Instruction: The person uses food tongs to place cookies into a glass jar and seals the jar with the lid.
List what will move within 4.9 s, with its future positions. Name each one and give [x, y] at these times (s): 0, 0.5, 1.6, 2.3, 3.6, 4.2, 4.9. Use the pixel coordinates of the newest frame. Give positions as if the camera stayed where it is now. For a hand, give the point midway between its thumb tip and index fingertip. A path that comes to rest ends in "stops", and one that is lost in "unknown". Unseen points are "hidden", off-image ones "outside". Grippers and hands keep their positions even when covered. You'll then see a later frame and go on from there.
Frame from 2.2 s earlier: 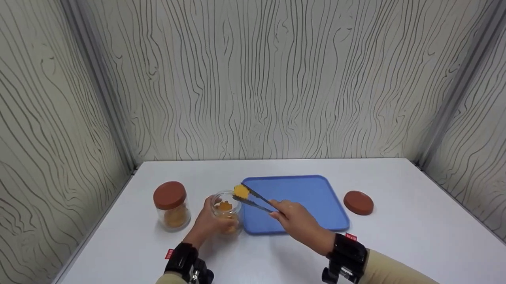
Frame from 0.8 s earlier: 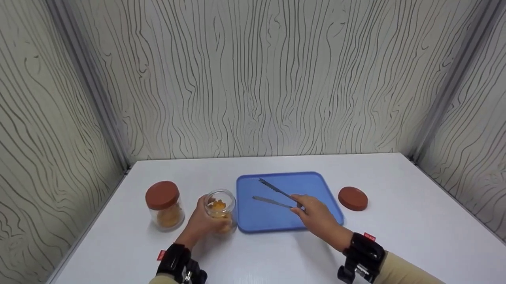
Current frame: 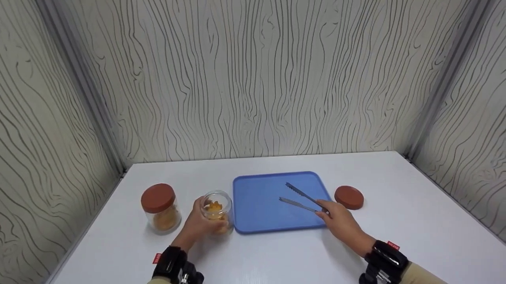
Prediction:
metal food tongs: [315, 206] [335, 211] [358, 217] [315, 218] stops
red-brown jar lid: [349, 197] [349, 197] [349, 197] [348, 195] [350, 189] [330, 191] [312, 192]
right hand: [321, 215] [336, 219] [349, 225] [352, 203] [351, 196] [332, 200] [313, 201]

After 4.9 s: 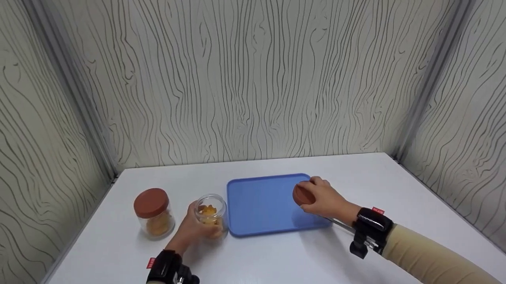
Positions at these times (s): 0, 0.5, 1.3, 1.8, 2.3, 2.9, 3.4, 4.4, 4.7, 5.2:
red-brown jar lid: [305, 193] [289, 197] [264, 202] [252, 205] [245, 209] [235, 213] [228, 211] [207, 204] stops
right hand: [306, 203] [290, 206] [266, 212] [254, 214] [247, 220] [237, 223] [230, 222] [208, 216] [205, 217] [204, 213]

